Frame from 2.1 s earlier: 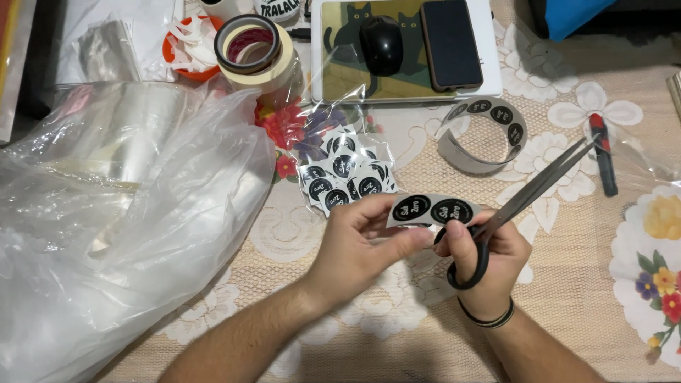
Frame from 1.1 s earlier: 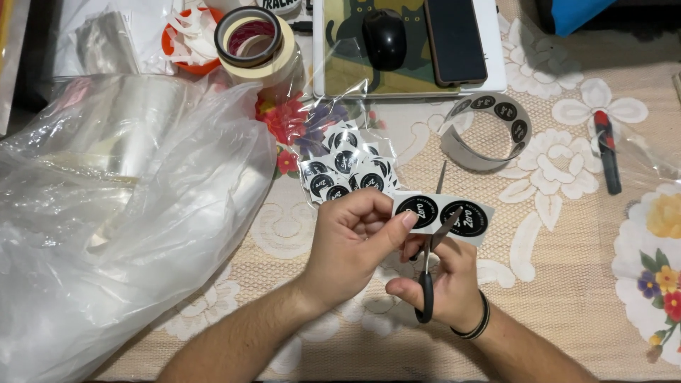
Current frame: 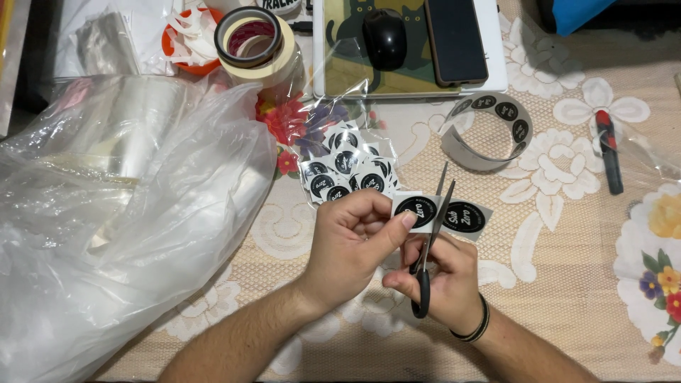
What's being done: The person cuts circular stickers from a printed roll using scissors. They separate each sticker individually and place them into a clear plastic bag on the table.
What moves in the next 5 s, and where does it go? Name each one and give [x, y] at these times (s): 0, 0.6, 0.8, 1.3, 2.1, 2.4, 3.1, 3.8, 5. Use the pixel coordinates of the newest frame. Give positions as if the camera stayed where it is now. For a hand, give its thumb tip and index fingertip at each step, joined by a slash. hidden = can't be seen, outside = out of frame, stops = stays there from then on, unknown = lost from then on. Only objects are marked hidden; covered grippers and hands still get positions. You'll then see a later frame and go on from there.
black-handled scissors: [429, 243] [424, 239] [416, 229] [411, 226] [509, 260] stops
short strip of black stickers: [434, 214] [425, 206] [410, 192] [385, 187] [345, 190] [344, 191] [358, 202] [376, 210] [366, 198]
single round black sticker: hidden hidden [427, 214] [427, 214] hidden hidden [426, 217] [397, 210] [369, 203]
left hand: [410, 218]/[390, 234] [407, 213]/[383, 228] [400, 197]/[383, 214] [384, 188]/[378, 197] [346, 194]/[344, 188] [344, 195]/[342, 180] [363, 203]/[359, 192] [374, 210]/[380, 204] [358, 201]/[355, 190]
right hand: [384, 279]/[408, 269] [381, 273]/[410, 266] [376, 259]/[402, 258] [372, 249]/[392, 244] [376, 232]/[378, 197] [404, 200]/[401, 196] [424, 228]/[430, 191] [416, 215]/[410, 213] [424, 215]/[430, 190]

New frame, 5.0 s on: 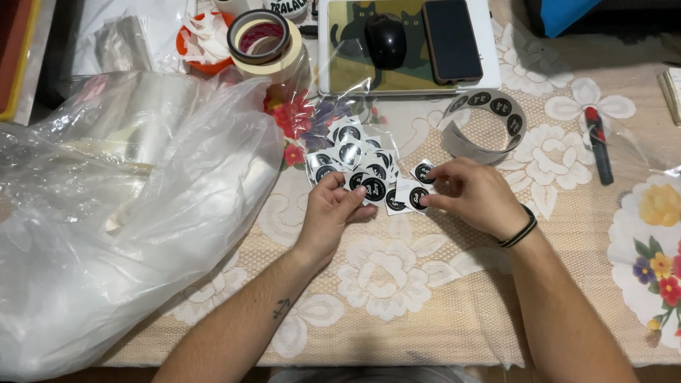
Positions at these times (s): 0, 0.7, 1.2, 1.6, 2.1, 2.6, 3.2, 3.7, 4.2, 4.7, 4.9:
short strip of black stickers: [368, 188] [380, 197] [380, 195] [377, 191] [381, 196] [371, 186] [369, 184] [389, 193] [389, 195] [404, 157] [403, 146]
single round black sticker: [424, 172] [420, 186] [423, 188] [429, 182] [388, 193] [374, 184] [372, 182] hidden hidden hidden hidden
single round black sticker: [416, 198] [387, 201] hidden hidden hidden hidden hidden hidden hidden hidden hidden
left hand: [361, 190]/[357, 181] [379, 200]/[373, 182] [373, 198]/[373, 185] [372, 192]/[370, 184] [376, 198]/[373, 194] [365, 189]/[360, 186] [361, 186]/[358, 183] [381, 197]/[382, 185] [323, 68]/[328, 42] [320, 59]/[341, 65] [338, 83]/[350, 81]
right hand: [424, 204]/[429, 181] [423, 189]/[428, 180] [420, 177]/[420, 159] [430, 187]/[434, 180] [390, 192]/[399, 179] [417, 193]/[420, 183] [398, 215]/[405, 192] [391, 192]/[404, 178] [389, 198]/[391, 185] [396, 165]/[388, 153] [370, 132]/[369, 128]

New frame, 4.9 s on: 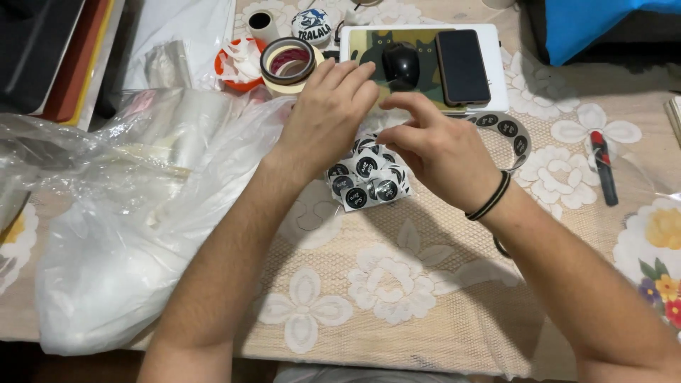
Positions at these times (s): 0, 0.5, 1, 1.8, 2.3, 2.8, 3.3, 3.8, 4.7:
clear plastic bag of stickers: [367, 165] [367, 178] [362, 175] [369, 203] [374, 221] [385, 213] [383, 200] [379, 173] [373, 156]
short strip of black stickers: [412, 158] [409, 127] [406, 84] [378, 114] [399, 165] [402, 176] hidden hidden hidden
long strip of black stickers: [509, 157] [509, 157] [509, 157] [509, 157] [509, 157] [509, 157] [509, 157] [478, 159] [410, 221]
left hand: [356, 101]/[367, 99] [370, 146]/[344, 154] [343, 125]/[355, 132] [387, 161]/[387, 169] [389, 188]/[346, 176] [401, 184]/[346, 181] [415, 168]/[375, 166] [379, 103]/[358, 96] [432, 231]/[454, 243]
right hand: [382, 143]/[382, 141] [410, 163]/[415, 177] [414, 91]/[421, 79] [390, 116]/[396, 106] [403, 176]/[401, 155] [395, 190]/[425, 177] [472, 87]/[478, 89] [477, 169]/[484, 157] [489, 251]/[496, 238]

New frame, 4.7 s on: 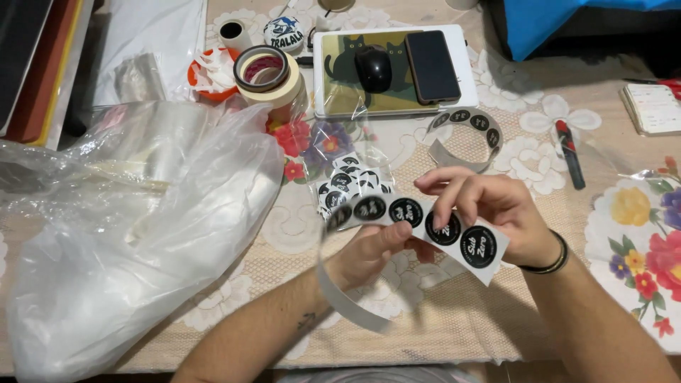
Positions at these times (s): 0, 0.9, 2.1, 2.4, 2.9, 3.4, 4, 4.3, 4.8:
black-handled scissors: hidden [479, 217] [449, 264] [430, 238] [423, 233] [423, 233] [420, 219] stops
long strip of black stickers: [388, 218] [372, 259] [390, 200] [379, 187] [359, 184] [359, 185] [358, 175] [356, 171] [353, 199]
left hand: [410, 227]/[433, 237] [431, 249]/[432, 232] [424, 196]/[422, 209] [414, 185]/[402, 220] [398, 186]/[400, 186] [395, 188]/[397, 177] [396, 173]/[397, 194] [397, 167]/[394, 197] [367, 197]/[370, 199]
right hand: [462, 241]/[469, 228] [490, 233]/[486, 201] [410, 282]/[429, 251] [393, 261]/[407, 234] [386, 264]/[398, 237] [384, 260]/[399, 240] [377, 243]/[406, 241] [378, 239]/[403, 234] [389, 235]/[408, 241]

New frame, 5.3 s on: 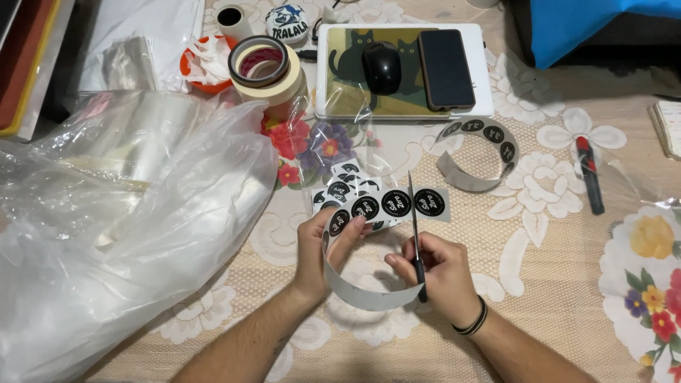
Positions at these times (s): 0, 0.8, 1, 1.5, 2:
black-handled scissors: [417, 240] [393, 268] [396, 266] stops
long strip of black stickers: [345, 218] [327, 239] [333, 249] [333, 248] [338, 246]
single round black sticker: [430, 202] [403, 203] stops
left hand: [364, 219]/[366, 230] [359, 227]/[357, 241] [368, 237]/[368, 249] [369, 237]/[371, 248] [370, 238]/[364, 248]
right hand: [387, 258]/[409, 269] [365, 289]/[383, 284] [365, 287]/[388, 286] [364, 289]/[390, 289] [366, 288]/[393, 290]

